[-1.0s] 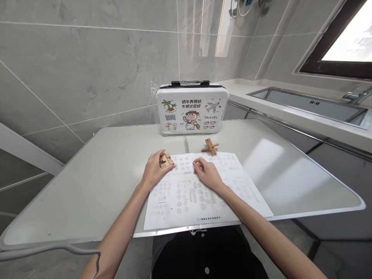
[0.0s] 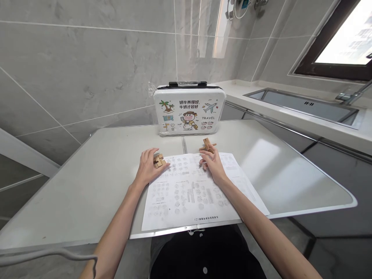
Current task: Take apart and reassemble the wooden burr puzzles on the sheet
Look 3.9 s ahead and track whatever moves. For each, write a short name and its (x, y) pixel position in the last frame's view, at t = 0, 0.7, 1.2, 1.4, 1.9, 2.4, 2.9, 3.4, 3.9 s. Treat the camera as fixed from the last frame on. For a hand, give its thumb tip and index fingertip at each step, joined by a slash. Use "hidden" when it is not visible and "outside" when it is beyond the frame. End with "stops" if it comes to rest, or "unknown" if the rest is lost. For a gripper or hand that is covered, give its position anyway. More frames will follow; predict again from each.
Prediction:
brown wooden cross burr puzzle: (208, 146) (201, 146) (184, 164) (183, 167) (183, 169) stops
left hand: (168, 164)/(160, 149) (169, 161)/(166, 152) (186, 177)/(181, 155) (187, 180)/(185, 159) (191, 185)/(186, 160) stops
right hand: (202, 154)/(207, 145) (201, 152)/(200, 150) (193, 160)/(194, 167) (191, 164)/(188, 165) (189, 167)/(189, 169) (190, 166)/(189, 167) (190, 167)/(188, 167) stops

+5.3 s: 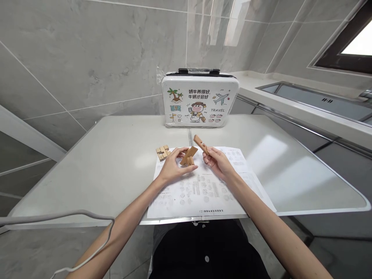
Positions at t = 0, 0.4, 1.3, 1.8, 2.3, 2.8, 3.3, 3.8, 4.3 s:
brown wooden cross burr puzzle: (188, 157) (185, 152) (193, 155) (197, 156) (198, 156) (199, 158) (196, 155) stops
left hand: (197, 167)/(190, 149) (176, 142)/(189, 151) (191, 154)/(194, 151) (197, 164)/(196, 153) (197, 161)/(202, 153) (196, 161)/(197, 155) (186, 156)/(186, 152) (184, 157)/(185, 155) (189, 159)/(188, 157)
right hand: (207, 148)/(205, 153) (202, 152)/(205, 156) (193, 163)/(193, 151) (196, 160)/(194, 157) (197, 159)/(197, 158) (196, 161)/(195, 158) (204, 151)/(207, 161) (202, 153)/(208, 164) (200, 155)/(201, 160)

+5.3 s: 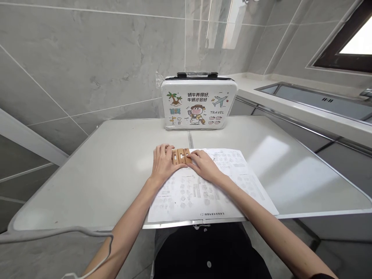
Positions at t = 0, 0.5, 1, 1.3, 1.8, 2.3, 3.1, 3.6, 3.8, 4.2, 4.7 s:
left hand: (187, 163)/(176, 149) (181, 165)/(171, 146) (161, 146)/(161, 145) (159, 144)/(159, 146) (159, 145)/(160, 148) (156, 146)/(159, 149) (172, 162)/(166, 147) (150, 142)/(152, 145) (153, 143)/(153, 145) (167, 153)/(161, 146) (171, 160)/(165, 148)
right hand: (188, 163)/(186, 158) (187, 160)/(184, 156) (200, 159)/(196, 157) (213, 157)/(211, 159) (220, 153)/(218, 155) (220, 154)/(217, 156) (217, 156)/(215, 158) stops

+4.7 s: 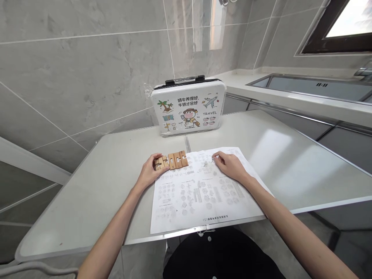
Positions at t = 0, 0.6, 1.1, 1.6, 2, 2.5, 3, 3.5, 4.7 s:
light wooden block burr puzzle: (161, 163) (188, 173) (199, 180) (199, 181) (197, 179) (196, 177) (194, 177) (196, 177) (193, 166)
left hand: (170, 167)/(163, 156) (195, 183)/(191, 161) (204, 197)/(203, 167) (197, 193)/(195, 172) (198, 192)/(195, 172) (194, 170)/(190, 175) (191, 165)/(189, 175) (183, 157)/(183, 162) (189, 162)/(189, 167)
right hand: (215, 158)/(213, 160) (215, 158)/(212, 160) (209, 164)/(208, 165) (205, 179)/(203, 174) (208, 170)/(203, 168) (192, 166)/(199, 165) (190, 161)/(195, 162) (190, 190)/(192, 172) (190, 171)/(190, 157)

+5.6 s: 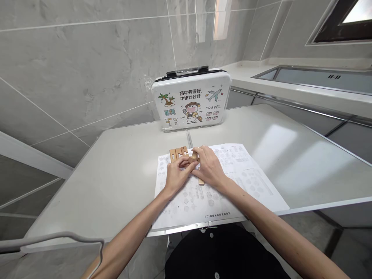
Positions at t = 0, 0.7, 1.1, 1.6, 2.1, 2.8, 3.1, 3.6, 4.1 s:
light wooden block burr puzzle: (194, 159) (195, 159) (191, 158) (183, 153) (186, 155) (191, 156) (191, 156) (191, 160) (190, 159)
left hand: (198, 163)/(195, 161) (196, 159)/(198, 160) (193, 156)/(193, 157) (185, 152)/(187, 153) (187, 153)/(188, 152) (192, 158)/(188, 157) (190, 157)/(188, 156) (201, 169)/(192, 151) (199, 167)/(191, 150)
right hand: (195, 164)/(190, 151) (193, 164)/(191, 150) (189, 168)/(193, 148) (194, 168)/(198, 168) (203, 150)/(201, 149) (194, 159)/(195, 156) (193, 160)/(195, 159) (194, 155)/(198, 156) (200, 149)/(198, 152)

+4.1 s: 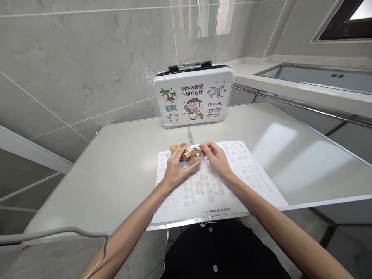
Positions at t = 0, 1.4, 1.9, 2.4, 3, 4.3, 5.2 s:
light wooden block burr puzzle: (191, 155) (234, 140) stops
brown wooden cross burr puzzle: (177, 148) (184, 151) (189, 152) (186, 153) (187, 150) stops
left hand: (199, 163)/(192, 146) (189, 159)/(187, 148) (191, 160)/(189, 148) (182, 154)/(176, 156) (175, 147)/(176, 150) (179, 149)/(185, 141) (185, 154)/(188, 146)
right hand: (201, 145)/(198, 148) (234, 132)/(232, 142) (235, 130)/(230, 141) (192, 162)/(193, 154) (190, 157)/(193, 152) (192, 158)/(191, 151) (193, 156)/(195, 153)

